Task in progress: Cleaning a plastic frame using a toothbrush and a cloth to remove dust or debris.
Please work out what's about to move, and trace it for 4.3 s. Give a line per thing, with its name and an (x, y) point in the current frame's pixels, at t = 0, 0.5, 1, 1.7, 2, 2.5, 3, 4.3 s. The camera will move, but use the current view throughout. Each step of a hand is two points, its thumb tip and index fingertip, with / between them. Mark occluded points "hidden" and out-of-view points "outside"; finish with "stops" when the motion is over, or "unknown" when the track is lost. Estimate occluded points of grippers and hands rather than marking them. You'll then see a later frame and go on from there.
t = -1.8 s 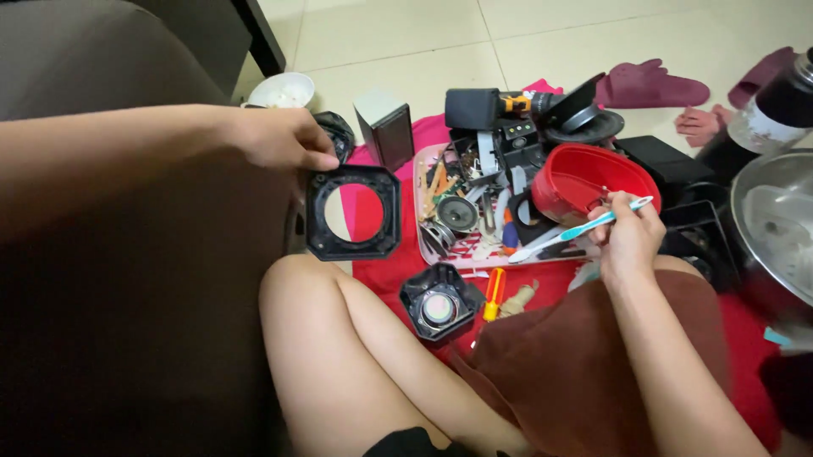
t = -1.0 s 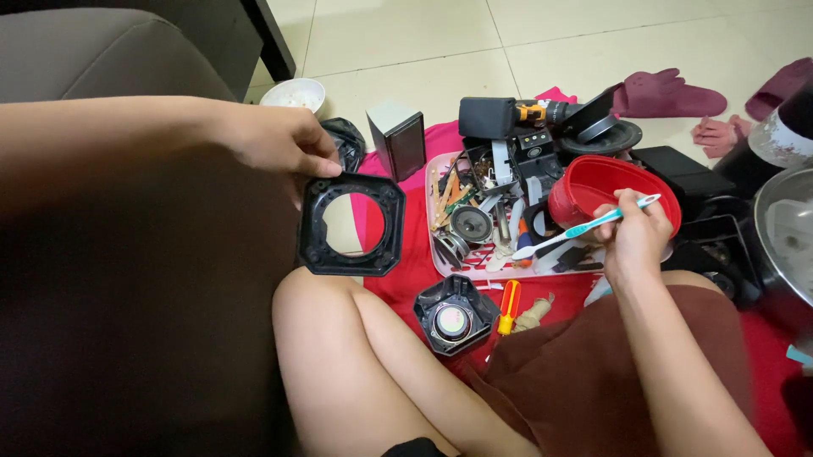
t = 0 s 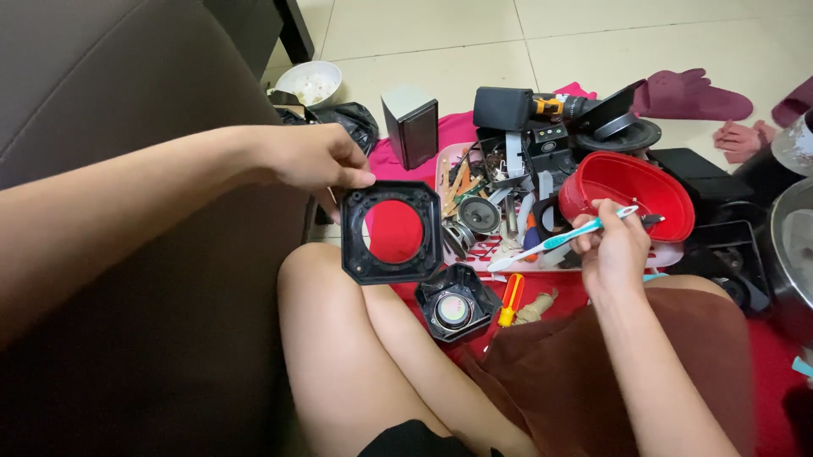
black square plastic frame: (393, 232) (383, 259) (427, 245) (416, 232) (390, 221) (390, 217) (392, 232) (390, 235)
white and teal toothbrush: (564, 237) (567, 233) (547, 218) (530, 211) (510, 202) (510, 193) (509, 202) (505, 202)
left hand: (367, 176)/(366, 195) (367, 200)/(361, 220) (398, 199)/(399, 216) (384, 189)/(391, 203) (363, 170)/(368, 184) (361, 163)/(367, 179) (366, 178)/(370, 194) (366, 186)/(369, 200)
right hand: (611, 201)/(602, 200) (620, 194)/(609, 196) (598, 187)/(588, 191) (581, 176)/(570, 182) (563, 165)/(553, 171) (565, 154)/(553, 160) (561, 164)/(549, 169) (554, 171)/(545, 175)

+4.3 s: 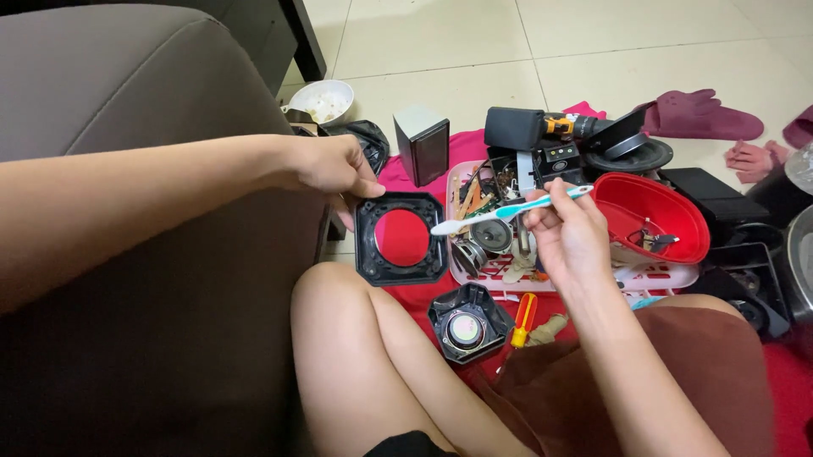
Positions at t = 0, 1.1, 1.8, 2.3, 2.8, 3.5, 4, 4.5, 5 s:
black square plastic frame: (400, 239) (389, 253) (388, 262) (381, 245) (418, 244) (368, 262) (430, 251) (415, 247) (385, 242)
white and teal toothbrush: (512, 211) (505, 232) (498, 236) (494, 226) (506, 240) (463, 241) (516, 225) (506, 229) (473, 229)
left hand: (379, 191)/(381, 205) (368, 204)/(370, 219) (366, 210)/(366, 228) (355, 196)/(354, 217) (389, 202)/(392, 212) (345, 211)/(345, 231) (403, 208)/(405, 215) (386, 207)/(386, 215) (357, 194)/(351, 214)
right hand: (559, 181)/(551, 185) (559, 207)/(552, 213) (550, 209)/(544, 216) (553, 205)/(542, 210) (564, 214)/(553, 222) (518, 213)/(506, 213) (575, 214)/(563, 216) (558, 212)/(546, 218) (529, 210)/(516, 210)

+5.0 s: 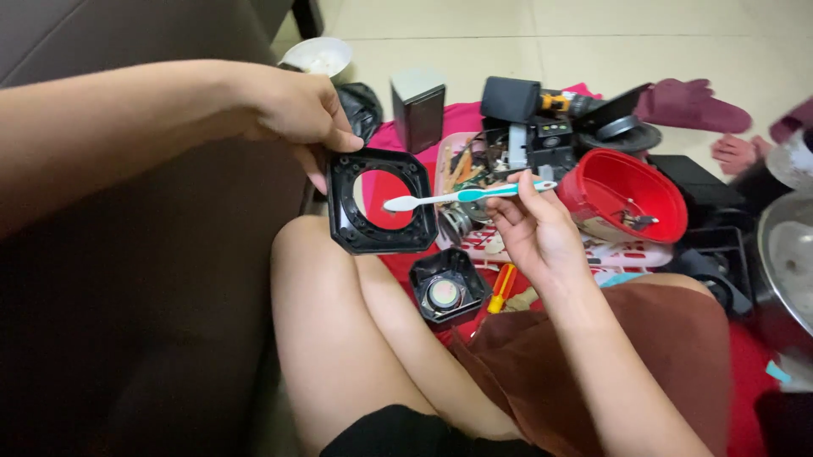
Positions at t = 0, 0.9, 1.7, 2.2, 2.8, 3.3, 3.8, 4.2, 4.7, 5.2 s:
black square plastic frame: (381, 201) (420, 210) (349, 220) (425, 191) (392, 204) (372, 204) (411, 227) (362, 221) (414, 195) (416, 194)
white and teal toothbrush: (471, 196) (514, 199) (464, 209) (531, 192) (526, 204) (516, 207) (520, 199) (465, 201) (522, 186) (528, 188)
left hand: (356, 148)/(348, 170) (395, 161)/(391, 180) (338, 167)/(327, 184) (401, 147)/(395, 165) (371, 156)/(364, 174) (350, 155)/(348, 177) (391, 178)/(382, 199) (347, 168)/(344, 186) (384, 148)/(380, 168) (388, 148)/(383, 170)
right hand: (529, 179)/(516, 178) (568, 187)/(556, 189) (518, 192)/(503, 194) (589, 190)/(572, 190) (577, 194)/(567, 196) (573, 194)/(555, 198) (578, 194)/(560, 192) (520, 202)/(504, 199) (581, 188)/(561, 186) (583, 193)/(566, 193)

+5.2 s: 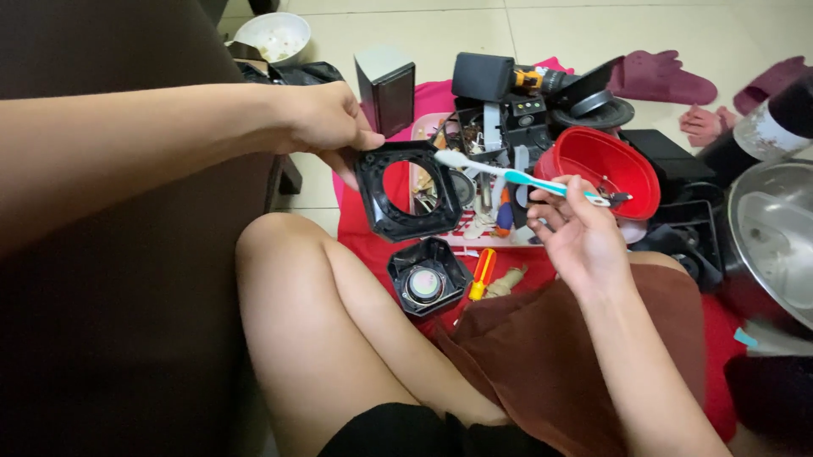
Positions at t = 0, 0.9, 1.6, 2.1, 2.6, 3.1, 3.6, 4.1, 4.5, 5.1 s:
black square plastic frame: (408, 190) (375, 204) (405, 217) (412, 213) (369, 179) (415, 160) (426, 163) (432, 163) (420, 179) (379, 190)
white and teal toothbrush: (521, 178) (509, 200) (520, 208) (522, 226) (510, 216) (527, 194) (537, 201) (539, 196) (531, 188) (518, 202)
left hand: (376, 144)/(372, 167) (345, 149)/(337, 174) (381, 168)/(381, 180) (381, 165)/(382, 181) (331, 131)/(330, 156) (377, 121)/(371, 139) (386, 132)/(381, 148) (393, 126)/(389, 146) (387, 130)/(378, 152) (355, 131)/(345, 155)
right hand: (577, 181)/(559, 182) (562, 199)/(543, 196) (577, 197)/(557, 202) (577, 202)/(559, 209) (565, 195)/(545, 192) (587, 194)/(563, 194) (591, 197)/(580, 196) (597, 186)/(583, 186) (587, 183)/(571, 185) (571, 200)/(555, 199)

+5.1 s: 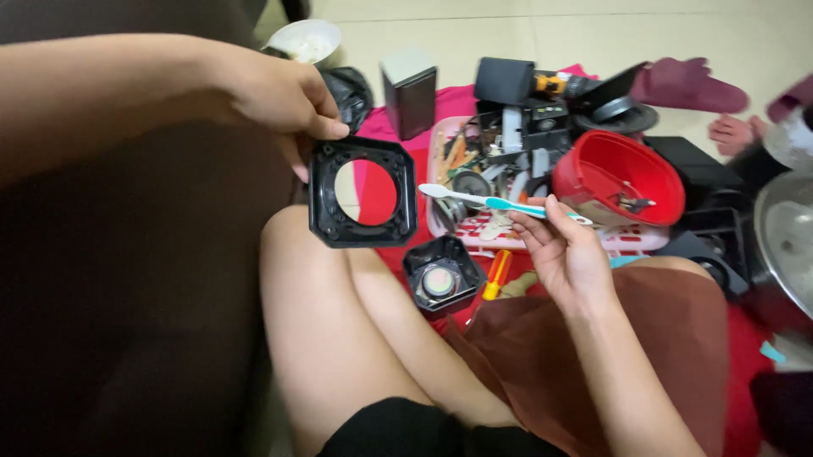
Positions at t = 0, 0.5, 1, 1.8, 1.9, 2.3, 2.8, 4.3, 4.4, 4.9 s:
black square plastic frame: (363, 192) (401, 214) (401, 205) (365, 225) (373, 218) (411, 217) (437, 215) (515, 200) (516, 199) (517, 211)
white and teal toothbrush: (504, 204) (516, 206) (507, 209) (512, 219) (514, 223) (517, 224) (520, 196) (574, 222) (575, 216) (573, 208)
left hand: (339, 134)/(330, 157) (379, 163)/(368, 181) (379, 157)/(367, 179) (348, 168)/(341, 190) (354, 162)/(346, 182) (392, 175)/(387, 186) (417, 165)/(410, 184) (493, 156)/(484, 173) (493, 156)/(484, 173) (495, 165)/(488, 179)
right hand: (555, 203)/(540, 201) (572, 204)/(553, 200) (555, 206)/(538, 205) (560, 209)/(544, 210) (565, 213)/(550, 212) (567, 213)/(555, 214) (577, 189)/(568, 195) (631, 204)/(621, 210) stops

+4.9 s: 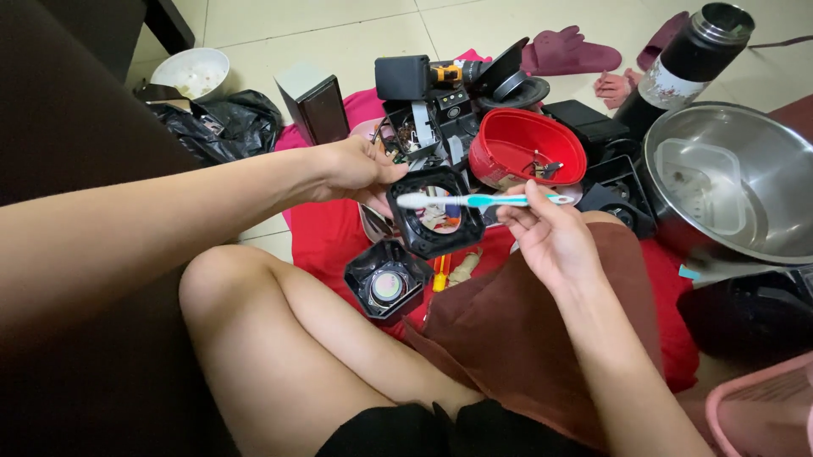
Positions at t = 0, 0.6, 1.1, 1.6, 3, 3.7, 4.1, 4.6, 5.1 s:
black square plastic frame: (434, 212) (314, 221) (336, 230) (371, 230) (295, 252) (338, 253) (320, 234) (306, 243) (316, 228)
white and teal toothbrush: (485, 201) (447, 209) (462, 224) (480, 203) (431, 203) (448, 221) (446, 221) (439, 215) (450, 219)
left hand: (403, 171)/(401, 186) (278, 180)/(280, 192) (302, 175)/(309, 193) (342, 187)/(344, 203) (256, 201)/(257, 230) (302, 206)/(305, 229) (281, 189)/(284, 208) (267, 197)/(270, 222) (275, 179)/(274, 209)
right hand: (530, 187)/(523, 193) (490, 190)/(483, 195) (505, 207)/(496, 211) (528, 193)/(520, 199) (477, 191)/(464, 194) (499, 207)/(485, 211) (492, 207)/(483, 212) (486, 201)/(471, 206) (497, 207)/(480, 212)

